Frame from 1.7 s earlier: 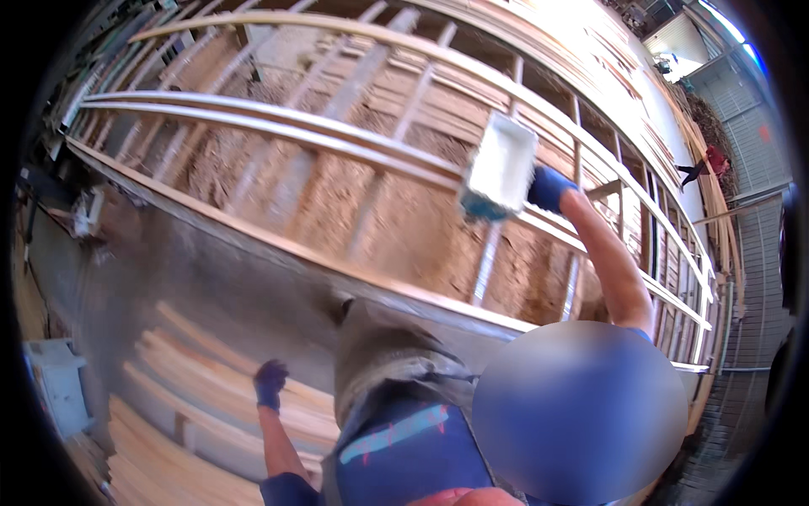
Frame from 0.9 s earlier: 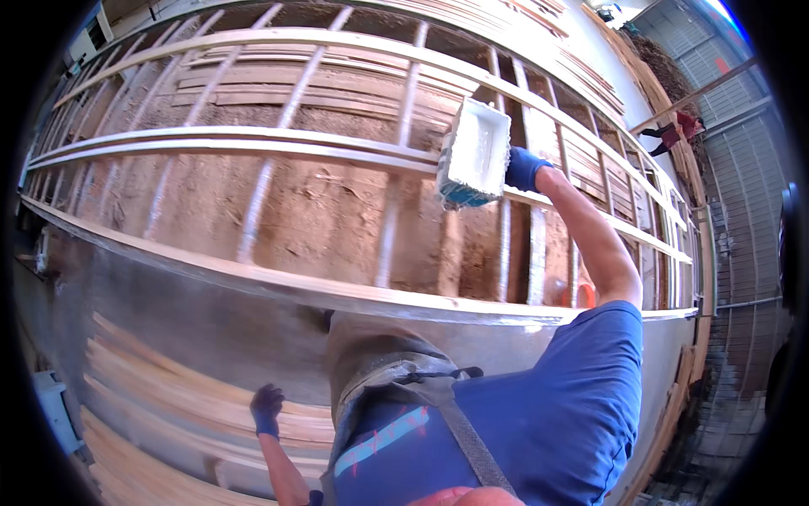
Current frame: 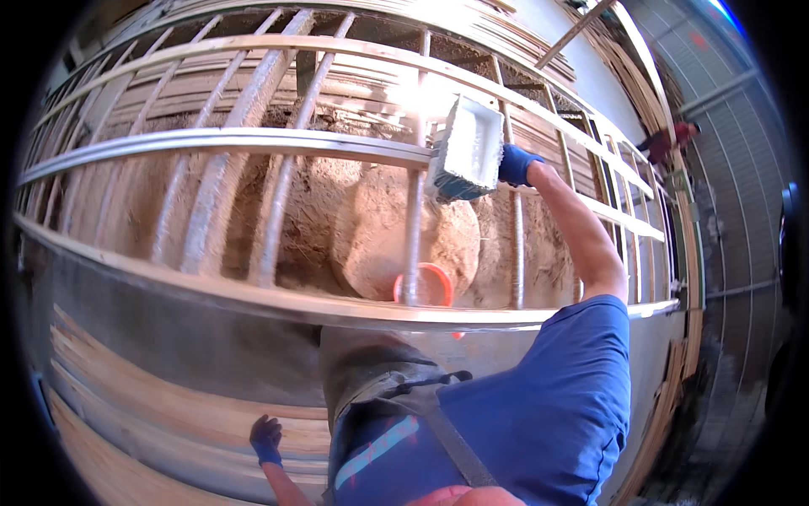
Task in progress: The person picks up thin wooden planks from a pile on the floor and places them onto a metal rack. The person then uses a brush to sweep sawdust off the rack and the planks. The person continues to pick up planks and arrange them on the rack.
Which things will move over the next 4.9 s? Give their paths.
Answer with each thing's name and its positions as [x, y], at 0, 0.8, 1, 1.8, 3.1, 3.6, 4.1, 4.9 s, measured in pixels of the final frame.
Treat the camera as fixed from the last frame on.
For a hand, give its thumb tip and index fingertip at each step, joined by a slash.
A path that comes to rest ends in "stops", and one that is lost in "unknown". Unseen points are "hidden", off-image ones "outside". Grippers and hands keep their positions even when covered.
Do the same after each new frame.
white and teal glue applicator box: [466, 149] [585, 190] [593, 198] [636, 222] [666, 243] [657, 233] [663, 236] [621, 210]
bunch of glue-coated wooden strips: [215, 140] [215, 140] [215, 140] [215, 140] [637, 227] [643, 231] [662, 234] [162, 119]
left hand: [262, 420]/[266, 417] [470, 434]/[468, 432] [493, 431]/[491, 429] [591, 370]/[590, 374] [621, 237]/[620, 231] [626, 237]/[627, 235] [637, 240]/[636, 239] [620, 328]/[622, 326]
right hand: [486, 171]/[489, 171] [598, 207]/[598, 207] [605, 214]/[606, 212] [642, 235]/[638, 231] [672, 250]/[672, 249] [665, 240]/[665, 237] [664, 244]/[662, 240] [626, 221]/[623, 217]

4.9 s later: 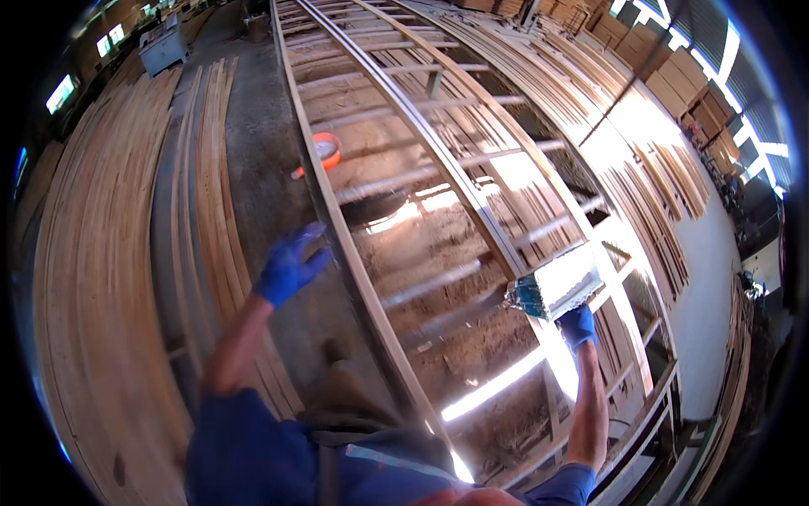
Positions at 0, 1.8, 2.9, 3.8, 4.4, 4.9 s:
white and teal glue applicator box: [556, 283] [323, 5] outside outside stops
bunch of glue-coated wooden strips: [377, 76] [377, 76] [377, 76] [377, 76] outside outside
left hand: [323, 252]/[320, 231] [213, 120]/[214, 121] [229, 47]/[230, 49] [245, 20]/[245, 22] outside outside
right hand: [554, 307]/[557, 306] [319, 10]/[324, 13] outside outside stops

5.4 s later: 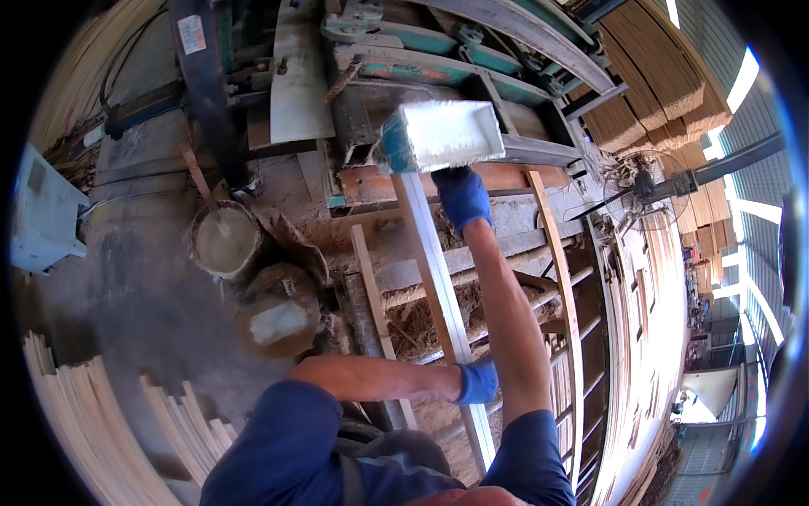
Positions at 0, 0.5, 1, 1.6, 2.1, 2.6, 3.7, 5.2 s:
white and teal glue applicator box: [442, 137] [470, 157] [504, 250] [321, 364] [264, 335] [242, 331] hidden hidden
bunch of glue-coated wooden strips: [479, 430] [483, 439] [487, 455] [482, 389] [482, 389] [482, 389] outside outside
left hand: [494, 388]/[511, 386] [489, 405]/[490, 384] [492, 382]/[487, 378] [321, 436]/[327, 429] [196, 435]/[202, 438] [195, 430]/[196, 424] [462, 323]/[466, 326] [491, 327]/[483, 334]
right hand: [440, 171]/[445, 174] [462, 187]/[464, 190] [501, 284]/[502, 285] [352, 364]/[355, 351] [295, 350]/[303, 349] [271, 352]/[275, 347] outside outside

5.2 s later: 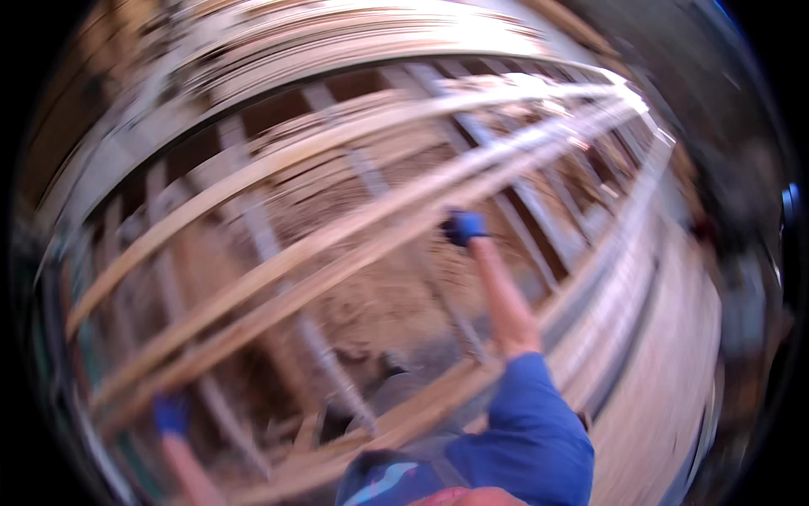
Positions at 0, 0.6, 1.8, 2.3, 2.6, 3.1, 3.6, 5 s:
bunch of glue-coated wooden strips: [436, 196] [314, 192] hidden hidden hidden hidden hidden hidden
left hand: [159, 387]/[173, 381] outside unknown
right hand: [447, 213]/[446, 224] [401, 186]/[395, 186] outside outside outside outside outside outside

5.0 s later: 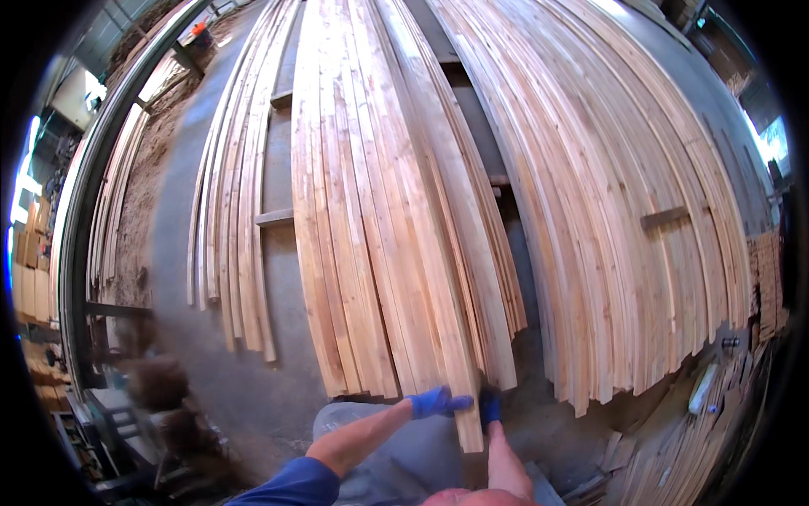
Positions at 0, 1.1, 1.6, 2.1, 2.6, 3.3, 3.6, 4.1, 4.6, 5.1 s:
bundle of thin wooden planks: [411, 164] [205, 187] [150, 206] [137, 213] [106, 211] [100, 225] [94, 241] [87, 218] [74, 244] [60, 291]
left hand: [469, 398]/[467, 405] [256, 437]/[264, 398] [190, 389]/[208, 365] [164, 321]/[185, 328] [118, 316]/[133, 322] [99, 336]/[107, 340] [92, 305]/[98, 302] [65, 319]/[69, 324] [62, 326]/[65, 332] [68, 327]/[75, 337]
right hand: [483, 388]/[478, 386] [343, 420]/[332, 418] [236, 382]/[230, 382] [179, 370]/[178, 374] [135, 341]/[138, 348] [111, 227]/[118, 233] [102, 234]/[108, 239] [89, 286]/[92, 292] [74, 297]/[76, 299] [59, 280]/[56, 282]

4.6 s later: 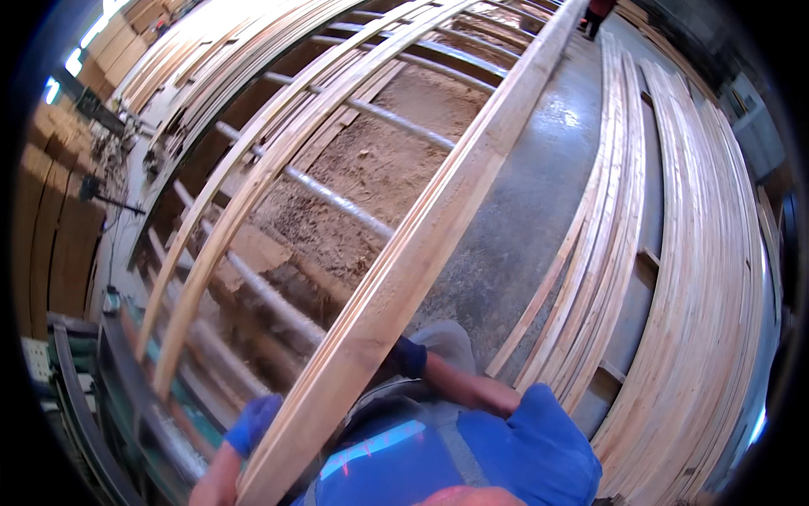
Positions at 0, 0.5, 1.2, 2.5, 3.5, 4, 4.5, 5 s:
bundle of thin wooden planks: [442, 215] [331, 322] [344, 287] [318, 260] [385, 145] [446, 181] [346, 268] [305, 345]
left hand: [276, 400]/[284, 412] [278, 382]/[285, 396] [274, 358]/[271, 367] [266, 306]/[232, 297] [321, 371]/[309, 362] [343, 360]/[307, 355] [294, 427]/[278, 443] [251, 491]/[262, 483]
right hand: [365, 344]/[354, 337] [377, 317]/[317, 280] [375, 278]/[329, 258] [300, 219]/[295, 201] [282, 226]/[296, 206] [362, 227]/[368, 210] [294, 275]/[304, 262] [275, 348]/[275, 349]

